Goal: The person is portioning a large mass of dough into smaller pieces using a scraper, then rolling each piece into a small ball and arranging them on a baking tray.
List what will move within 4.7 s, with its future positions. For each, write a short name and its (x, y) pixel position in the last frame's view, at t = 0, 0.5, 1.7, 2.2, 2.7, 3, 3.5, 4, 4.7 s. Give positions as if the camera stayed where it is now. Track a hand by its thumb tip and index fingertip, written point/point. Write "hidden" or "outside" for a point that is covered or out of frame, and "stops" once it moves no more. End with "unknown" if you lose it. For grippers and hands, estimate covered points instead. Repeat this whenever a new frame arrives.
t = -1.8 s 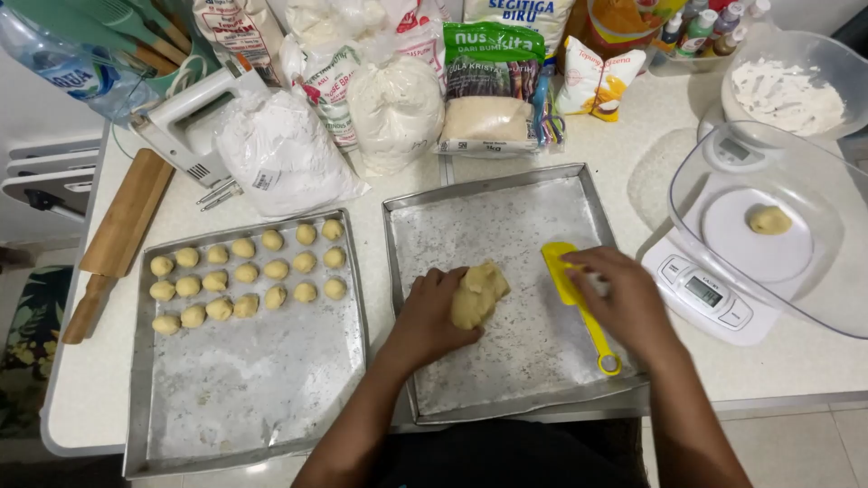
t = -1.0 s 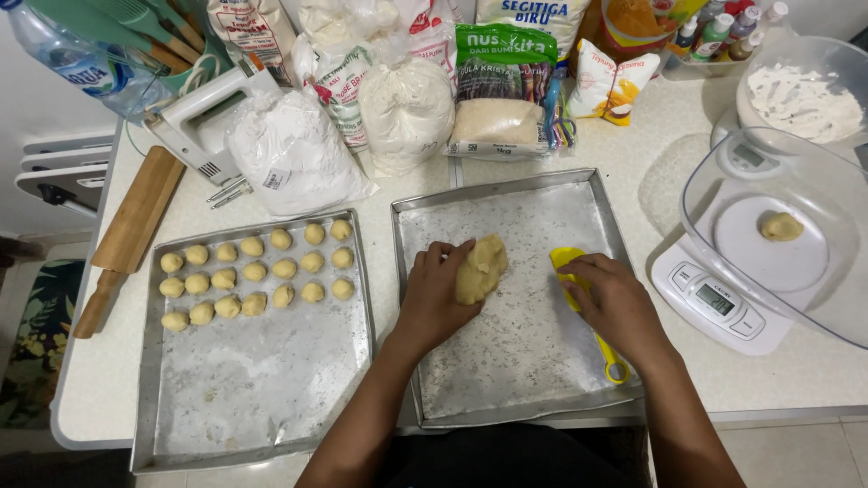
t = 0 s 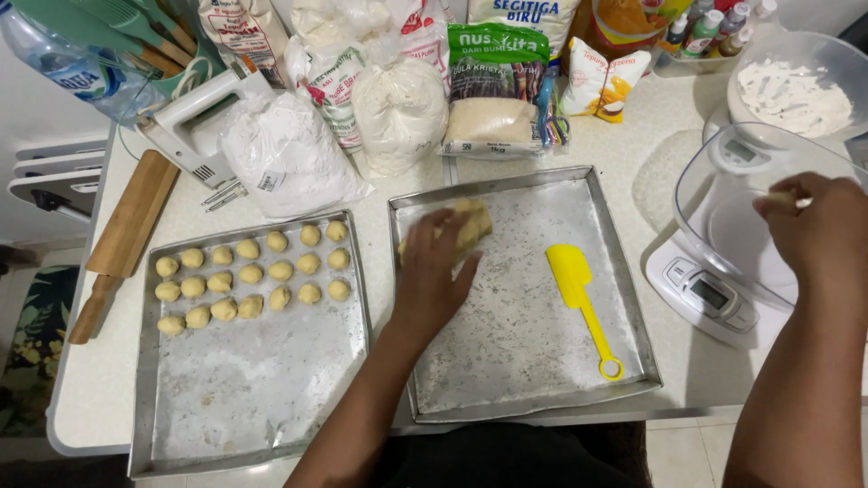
yellow plastic scraper spatula: (582, 302) (582, 300) (526, 290) (564, 300) stops
small dough ball: (780, 201) (499, 278) hidden (497, 283) (546, 260) (780, 232) (786, 236) stops
left hand: (477, 253)/(468, 214) (507, 290)/(500, 269) (502, 288)/(502, 282) (498, 291)/(496, 277) (518, 307)/(504, 265) (471, 279)/(474, 255) (452, 259)/(452, 237) stops
right hand: (760, 201)/(769, 195) (558, 276)/(567, 238) (504, 264)/(500, 263) (550, 272)/(546, 262) (540, 265)/(540, 241) (788, 234)/(794, 225) (569, 290)/(551, 280) (534, 285)/(523, 281) (564, 278)/(553, 264)

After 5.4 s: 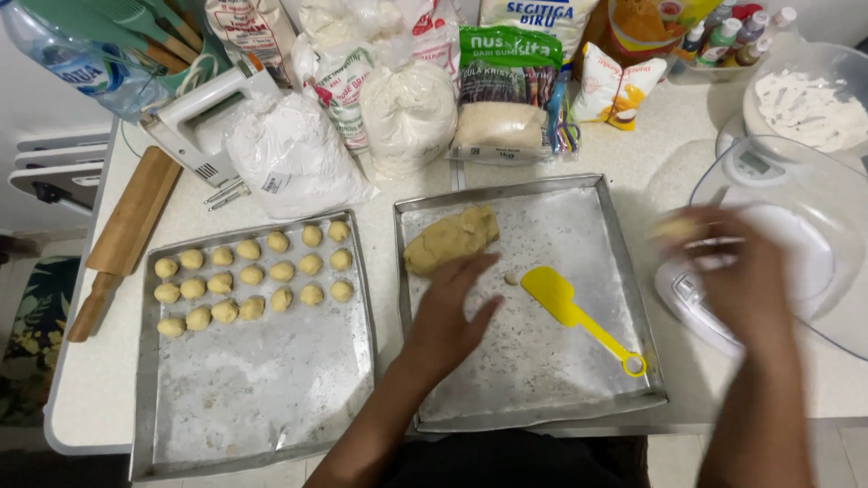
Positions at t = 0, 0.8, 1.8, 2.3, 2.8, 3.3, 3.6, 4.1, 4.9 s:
yellow plastic scraper spatula: (578, 314) (552, 314) (528, 322) (558, 324) stops
small dough ball: (673, 229) (493, 300) (483, 299) (495, 289) (803, 246) (796, 251) (796, 251) (796, 251) (760, 229)
left hand: (501, 300)/(499, 256) (496, 306)/(493, 289) (490, 298)/(487, 294) (502, 295)/(494, 277) (446, 267)/(449, 224) (457, 267)/(466, 232) stops
right hand: (667, 251)/(675, 221) (524, 291)/(528, 274) (507, 294)/(504, 306) (518, 285)/(514, 269) (803, 240)/(811, 235) (564, 274)/(553, 249) (529, 291)/(524, 280) (536, 292)/(531, 279) (793, 211)/(799, 191)

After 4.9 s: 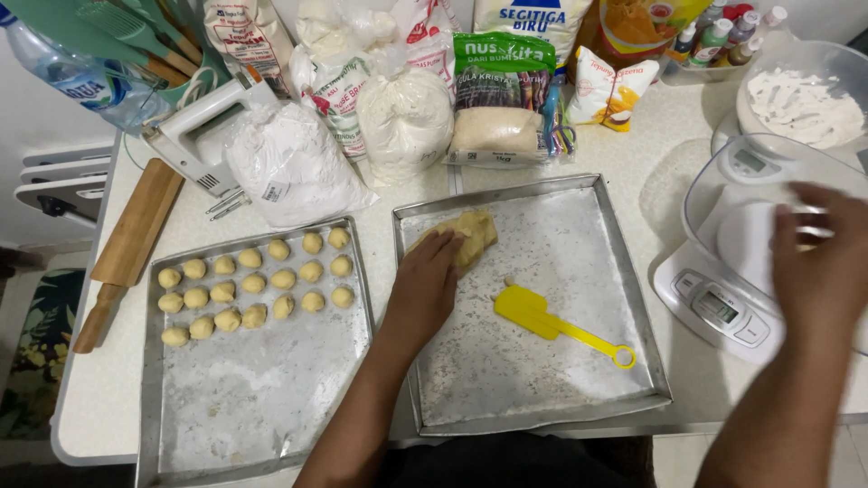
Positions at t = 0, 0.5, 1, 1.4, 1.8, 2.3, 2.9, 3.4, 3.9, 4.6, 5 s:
yellow plastic scraper spatula: (557, 325) (557, 325) (558, 323) (539, 325) (527, 333) (508, 326) (554, 340) stops
small dough ball: (754, 226) (733, 214) (479, 307) (480, 309) (478, 314) (489, 307) (505, 295) (797, 249) (791, 253) (791, 253) (789, 242)
left hand: (451, 267)/(463, 238) (496, 296)/(501, 277) (482, 307)/(474, 289) (484, 310)/(480, 297) (485, 317)/(480, 312) (484, 319)/(479, 314) (508, 308)/(505, 291) (443, 273)/(448, 232) (452, 277)/(461, 240) stops
right hand: (788, 208)/(793, 187) (722, 223)/(733, 203) (538, 319)/(544, 294) (519, 312)/(514, 297) (511, 320)/(504, 309) (493, 305)/(485, 311) (506, 301)/(505, 281) (790, 236)/(803, 236) (560, 266)/(546, 246) (659, 235)/(659, 217) (775, 246)/(772, 236)

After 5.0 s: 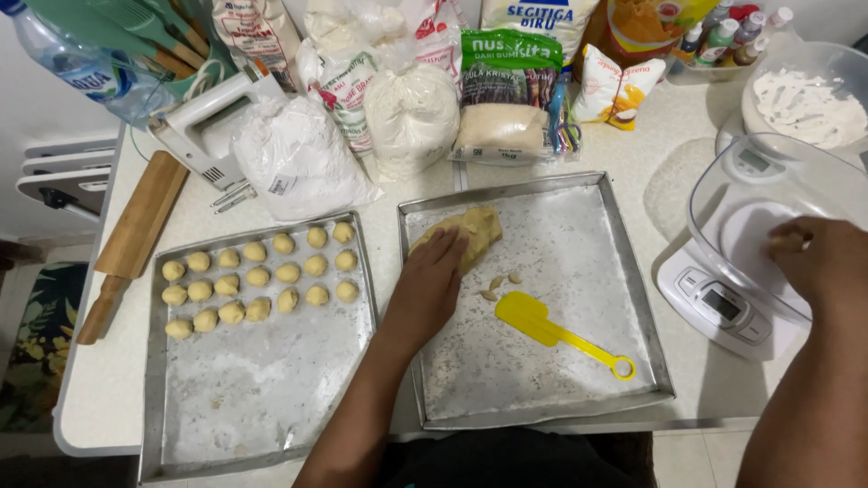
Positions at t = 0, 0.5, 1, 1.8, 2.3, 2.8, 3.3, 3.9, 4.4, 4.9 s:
small dough ball: (789, 243) (525, 292) (516, 285) (530, 283) (520, 280) (527, 290) (525, 282) (515, 281) (349, 291) (354, 324)
left hand: (457, 269)/(466, 236) (529, 297)/(523, 274) (515, 284)/(515, 275) (518, 288)/(517, 270) (514, 289)/(501, 282) (520, 292)/(511, 281) (516, 287)/(508, 285) (518, 289)/(508, 261) (358, 303)/(329, 263) (361, 335)/(353, 321)
right hand: (775, 247)/(772, 236) (517, 293)/(512, 274) (521, 287)/(512, 280) (532, 282)/(535, 273) (508, 299)/(516, 257) (524, 289)/(518, 284) (535, 279)/(537, 268) (519, 289)/(512, 262) (539, 278)/(558, 236) (540, 287)/(545, 254)

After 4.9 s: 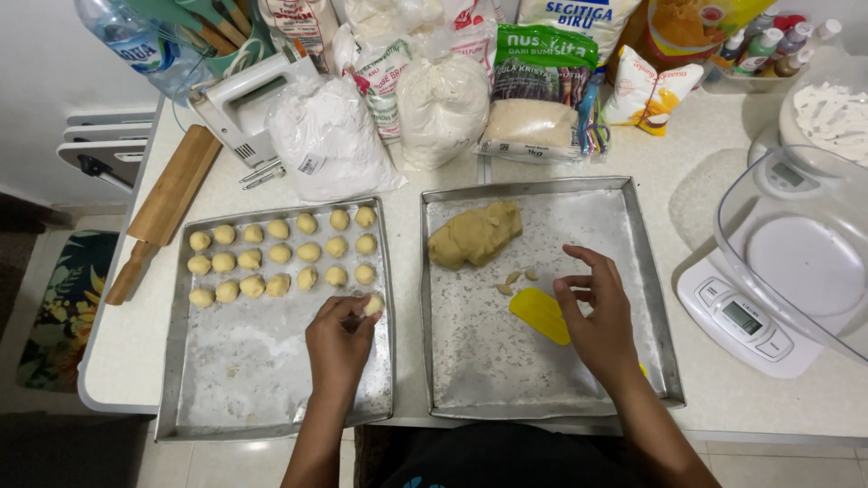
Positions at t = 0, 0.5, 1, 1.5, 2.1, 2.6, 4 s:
left hand: (377, 316)/(370, 301) (377, 323)/(364, 294) (458, 270)/(462, 247) (496, 237)/(493, 197) (486, 238)/(488, 233) (499, 246)/(508, 231) (503, 244)/(506, 222)
right hand: (559, 281)/(567, 249) (498, 299)/(502, 276) (541, 252)/(535, 228) (533, 207)/(522, 196) (534, 248)/(538, 211) (559, 331)/(561, 288) (557, 332)/(559, 291)

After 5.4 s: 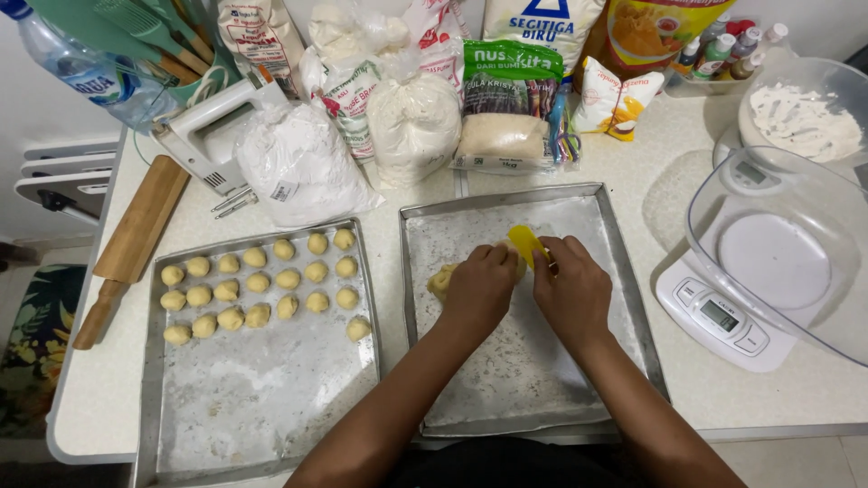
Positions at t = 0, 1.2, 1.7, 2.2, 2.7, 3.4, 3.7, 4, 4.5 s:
large mass of yellow dough: (475, 272) (466, 265) (465, 272) (471, 272) (474, 281) (473, 293) stops
yellow plastic scraper spatula: (553, 282) (529, 259) (529, 260) (542, 301) (598, 330) (589, 330) stops
small dough chunk: hidden hidden hidden hidden (521, 266) (522, 284) (532, 286) (610, 285) (781, 249)
left hand: (506, 277)/(510, 257) (505, 273)/(503, 265) (504, 266)/(502, 251) (500, 268)/(497, 250) (499, 284)/(500, 264) (502, 298)/(502, 278) (498, 299)/(501, 280) (501, 302)/(503, 287) (504, 303)/(503, 285)
right hand: (538, 253)/(538, 244) (508, 233)/(504, 235) (509, 232)/(503, 235) (530, 264)/(524, 272) (588, 290)/(589, 276) (525, 297)/(510, 278) (536, 296)/(521, 282) (596, 295)/(588, 291) (775, 247)/(794, 232)

